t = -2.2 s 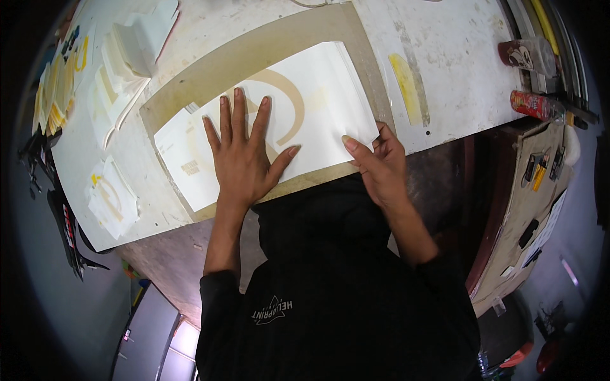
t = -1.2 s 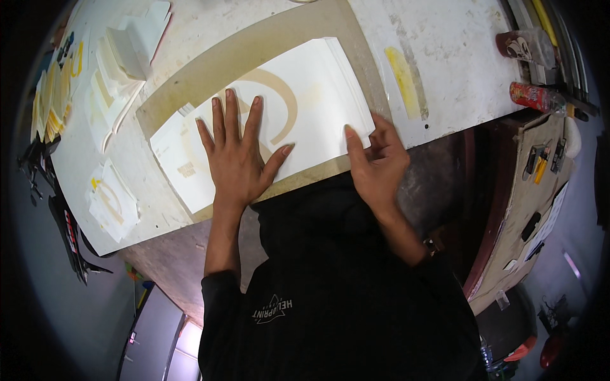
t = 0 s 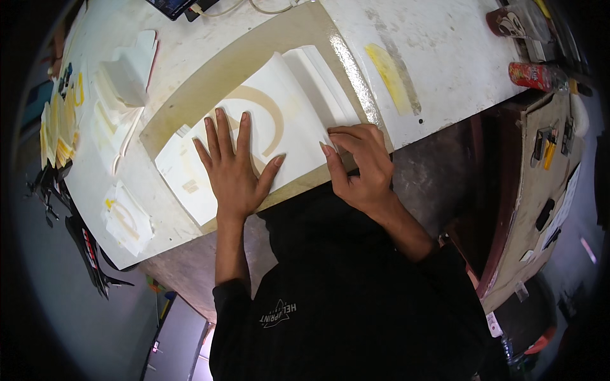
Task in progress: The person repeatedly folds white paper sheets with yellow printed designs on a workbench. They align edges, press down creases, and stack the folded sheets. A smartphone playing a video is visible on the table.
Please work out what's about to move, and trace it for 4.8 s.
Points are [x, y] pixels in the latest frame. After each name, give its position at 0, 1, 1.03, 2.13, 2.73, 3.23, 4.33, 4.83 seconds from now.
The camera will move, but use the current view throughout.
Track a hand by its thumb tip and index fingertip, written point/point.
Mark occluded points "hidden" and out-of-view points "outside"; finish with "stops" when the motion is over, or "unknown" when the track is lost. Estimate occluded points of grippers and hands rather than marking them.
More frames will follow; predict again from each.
white paper sheet with yellow logo: [255, 138] [245, 144] [245, 144] [244, 145] [240, 146] stops
left hand: [281, 155]/[247, 114] [284, 139]/[256, 116] [283, 139]/[256, 117] [255, 142]/[253, 128] [250, 147]/[248, 130] [249, 145]/[246, 129] [252, 144]/[248, 124] [255, 141]/[247, 117]
right hand: [328, 147]/[332, 136] [328, 128]/[333, 121] [324, 132]/[327, 124] [282, 126]/[272, 103] [272, 130]/[270, 116] [274, 130]/[268, 105] [280, 124]/[273, 99] [285, 124]/[278, 99]

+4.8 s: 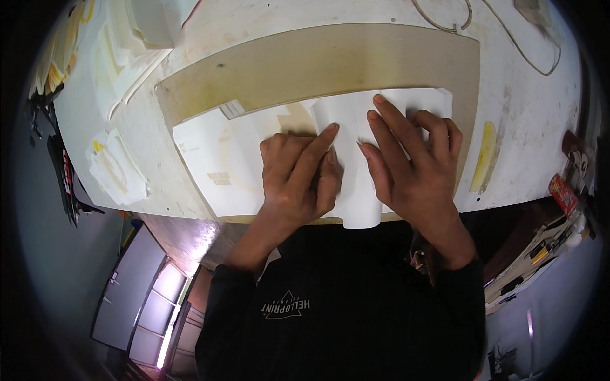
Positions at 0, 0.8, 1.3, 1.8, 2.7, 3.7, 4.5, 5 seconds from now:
flat yellow creasing tool: [484, 156] [484, 156] [484, 156] [483, 149] [391, 173] [395, 184] [478, 157] [479, 157]
left hand: [324, 154]/[331, 125] [342, 170]/[333, 126] [345, 165]/[332, 119] [354, 186]/[330, 118] unknown
right hand: [369, 150]/[377, 121] [384, 124]/[374, 107] [383, 179]/[386, 152] [476, 154]/[496, 153] [392, 173]/[390, 159] [401, 180]/[395, 171] [444, 164]/[468, 150] [374, 162]/[385, 160]

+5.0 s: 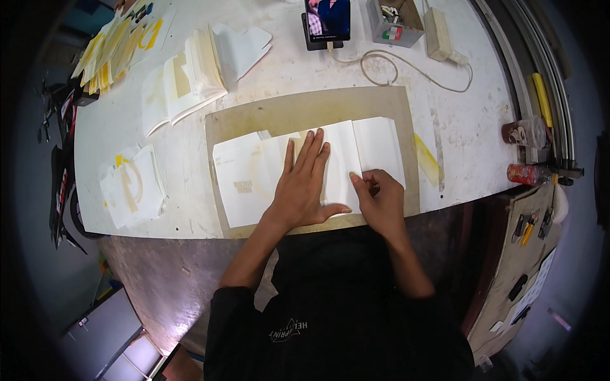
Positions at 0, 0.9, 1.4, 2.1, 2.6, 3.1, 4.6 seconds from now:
white paper sheet with yellow logo: [303, 176] [330, 175] [340, 176] [330, 176] [329, 178] [336, 176] [303, 187]
left hand: [350, 212]/[324, 147] [318, 198]/[304, 170] [317, 188]/[307, 169] [313, 187]/[314, 158] [315, 187]/[314, 155] [319, 185]/[311, 149] unknown
right hand: [354, 177]/[362, 179] [402, 174]/[407, 186] [410, 176]/[416, 186] [382, 197]/[389, 205] [394, 191]/[399, 192] [392, 215]/[411, 174] [339, 179]/[342, 157]

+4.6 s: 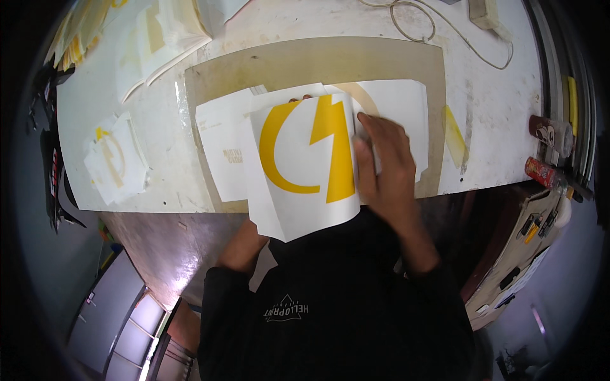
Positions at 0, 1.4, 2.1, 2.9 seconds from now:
white paper sheet with yellow logo: [307, 162] [271, 169] stops
right hand: [352, 153]/[358, 125] [324, 163]/[325, 137] [320, 162]/[321, 133] [325, 156]/[315, 125]

